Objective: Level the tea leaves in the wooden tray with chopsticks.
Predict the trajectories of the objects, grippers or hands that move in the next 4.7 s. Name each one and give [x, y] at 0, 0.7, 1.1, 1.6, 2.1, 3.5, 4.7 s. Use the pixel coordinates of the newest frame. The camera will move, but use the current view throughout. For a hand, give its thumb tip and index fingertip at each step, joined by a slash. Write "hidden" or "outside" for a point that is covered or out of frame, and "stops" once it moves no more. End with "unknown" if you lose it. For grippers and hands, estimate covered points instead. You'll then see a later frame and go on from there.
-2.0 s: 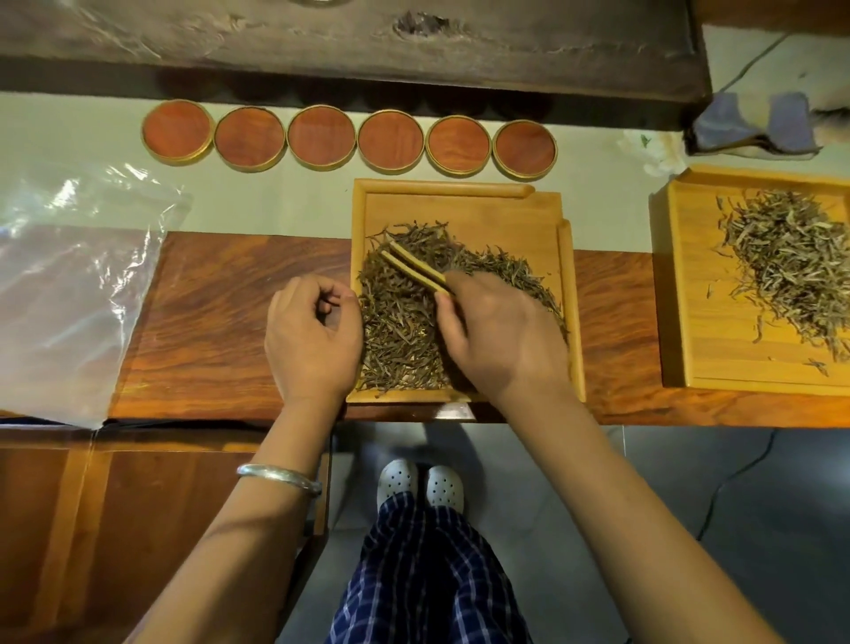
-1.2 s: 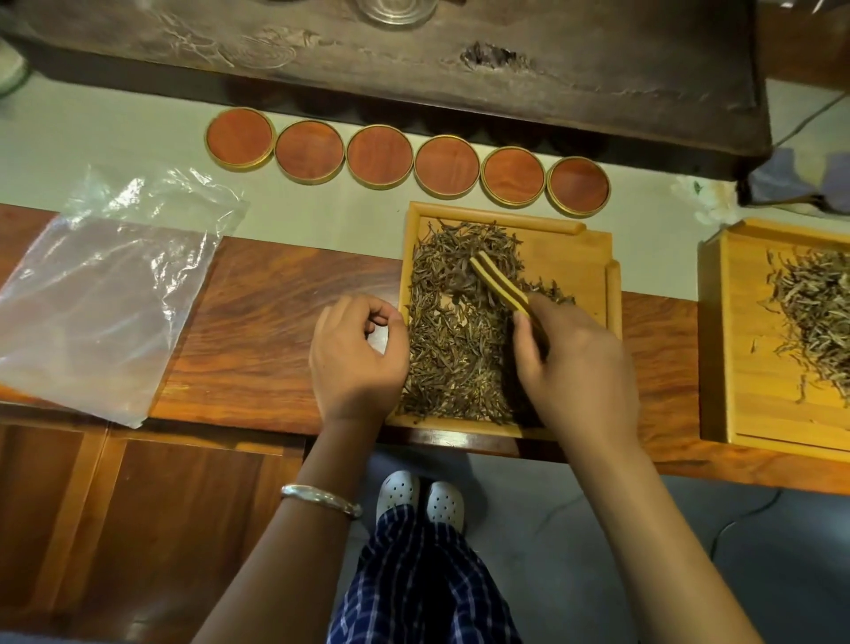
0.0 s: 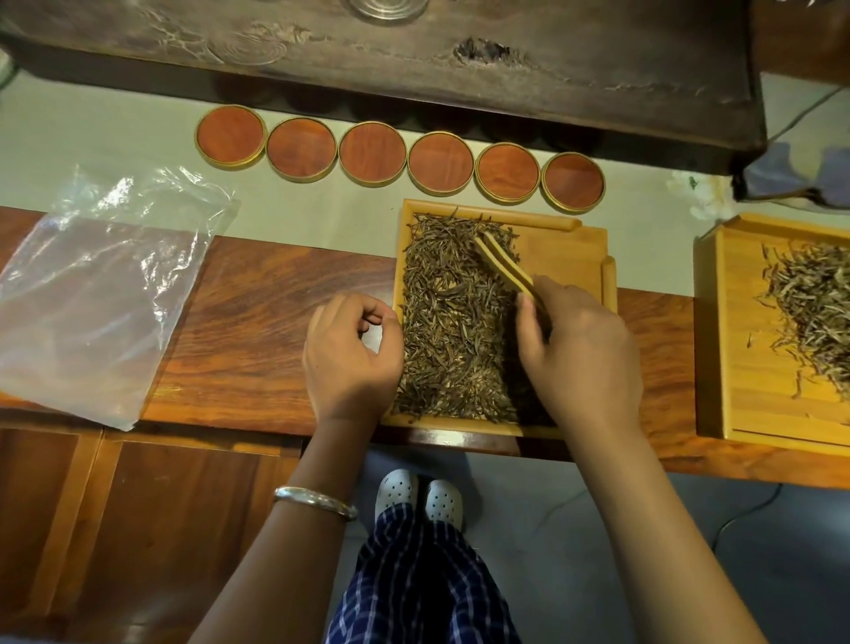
bamboo tea tongs: [511, 270] [529, 312] [581, 307] [575, 304] [538, 290] [503, 298] [477, 381]
loose dried tea leaves: [462, 321] [483, 323] [496, 323] [498, 323] [497, 323] [494, 321] [502, 319]
right hand: [526, 293]/[530, 280] [548, 342]/[550, 320] [601, 335]/[601, 315] [593, 332]/[596, 314] [557, 311]/[555, 296] [519, 324]/[523, 304] [502, 407]/[498, 381]

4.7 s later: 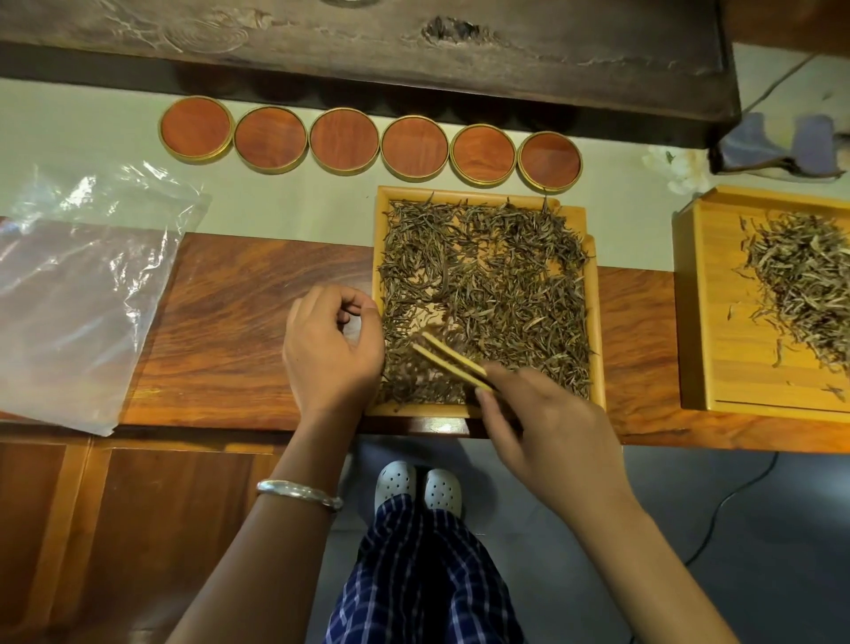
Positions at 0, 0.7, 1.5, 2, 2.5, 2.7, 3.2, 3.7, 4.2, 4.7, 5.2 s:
bamboo tea tongs: [460, 367] [479, 331] [551, 254] [525, 325] [557, 328] [547, 335] [536, 334] [523, 347] [568, 299] [581, 245] [531, 249]
right hand: [485, 390]/[482, 365] [495, 358]/[498, 338] [565, 276]/[571, 258] [544, 352]/[547, 329] [574, 361]/[579, 337] [565, 368]/[565, 342] [555, 368]/[555, 339] [543, 376]/[542, 349] [584, 332]/[585, 308] [598, 269]/[598, 273] [545, 261]/[548, 259]

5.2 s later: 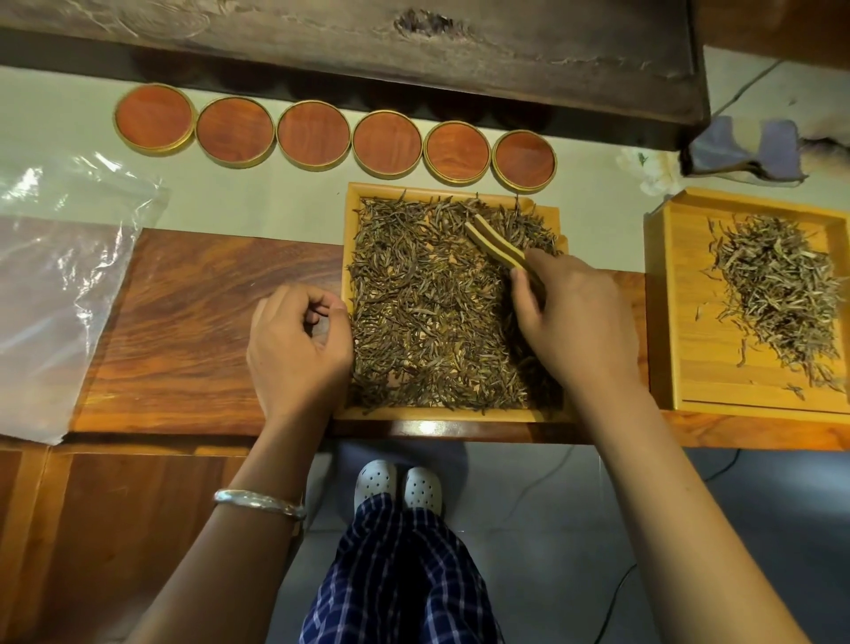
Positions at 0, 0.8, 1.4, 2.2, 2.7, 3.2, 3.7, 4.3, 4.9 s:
bamboo tea tongs: [503, 250] [423, 361] [467, 322] [496, 315] [520, 314] [492, 291] [427, 289] [454, 309] [487, 317]
right hand: [517, 263]/[520, 259] [447, 388]/[448, 359] [486, 352]/[488, 331] [508, 348]/[516, 329] [530, 344]/[540, 326] [506, 321]/[512, 304] [441, 315]/[448, 297] [469, 336]/[474, 316] [498, 347]/[505, 326]

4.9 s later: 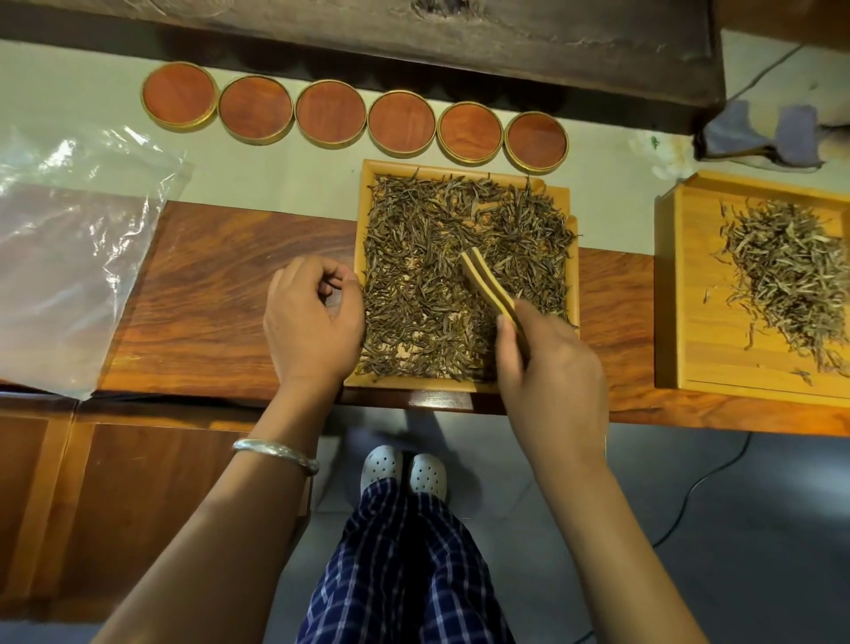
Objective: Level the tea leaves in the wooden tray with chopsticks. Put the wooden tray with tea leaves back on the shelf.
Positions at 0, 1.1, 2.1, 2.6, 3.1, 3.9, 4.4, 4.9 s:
bamboo tea tongs: [494, 291] [504, 284] [621, 50] [604, 64] [604, 80] stops
square wooden tray: [465, 279] [465, 279] [465, 279] [465, 279] [465, 279] [463, 281] [460, 281] [397, 234]
loose dried tea leaves: [462, 279] [459, 278] [464, 279] [464, 279] [464, 279] [462, 281] [460, 280] [398, 233]
left hand: [342, 279]/[347, 283] [342, 280]/[348, 284] [342, 281]/[351, 282] [345, 281]/[351, 284] [345, 281]/[351, 284] [346, 275]/[351, 274] [339, 266]/[347, 264] [217, 238]/[224, 232]
right hand: [504, 319]/[512, 300] [516, 312]/[521, 297] [629, 55]/[636, 67] [596, 65]/[606, 86] [652, 9]/[679, 33] [583, 288]/[567, 280] [576, 289]/[564, 283] [571, 243]/[545, 235]

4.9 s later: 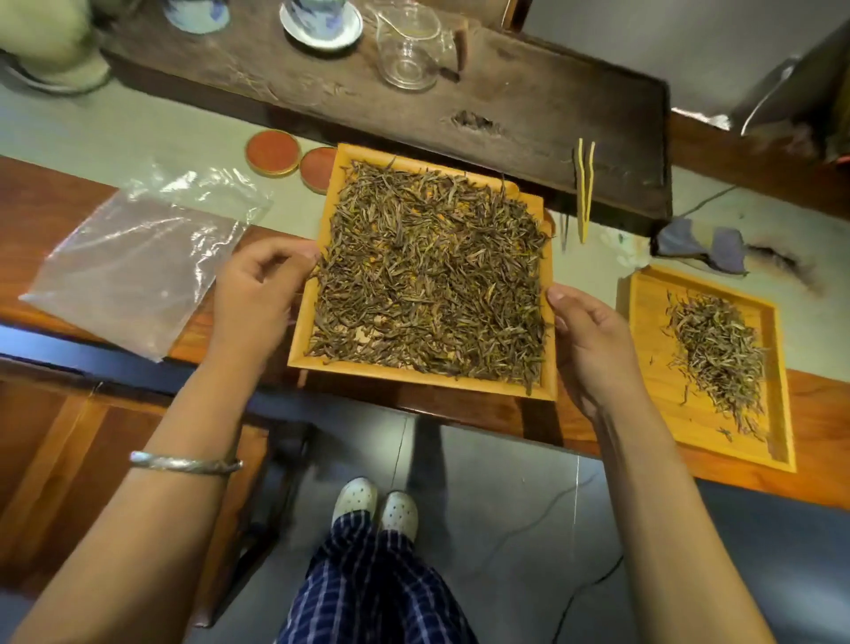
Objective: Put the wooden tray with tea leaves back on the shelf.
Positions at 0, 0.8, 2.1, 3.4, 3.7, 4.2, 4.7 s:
square wooden tray: [432, 271] outside hidden hidden hidden hidden hidden
loose dried tea leaves: [432, 271] outside hidden hidden hidden hidden hidden
right hand: [548, 296]/[531, 289] outside unknown

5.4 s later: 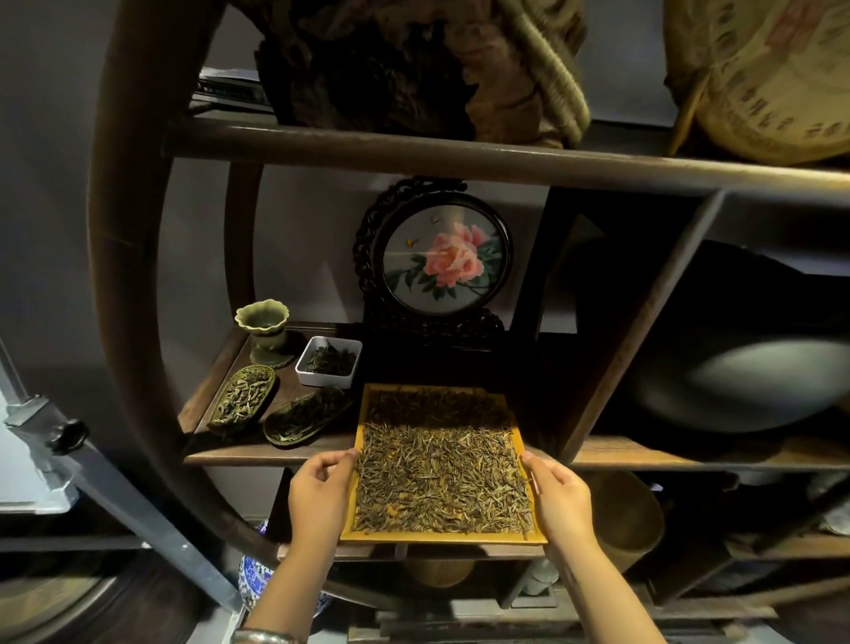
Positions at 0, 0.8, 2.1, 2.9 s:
square wooden tray: [440, 462] [440, 456] [444, 413] [444, 403]
loose dried tea leaves: [440, 462] [440, 456] [444, 413] [444, 403]
left hand: [354, 454]/[356, 459] [348, 514]/[349, 488] [376, 481]/[367, 447] [382, 464]/[369, 446]
right hand: [523, 458]/[512, 466] [543, 497]/[525, 489] [507, 485]/[522, 453] [508, 472]/[521, 441]

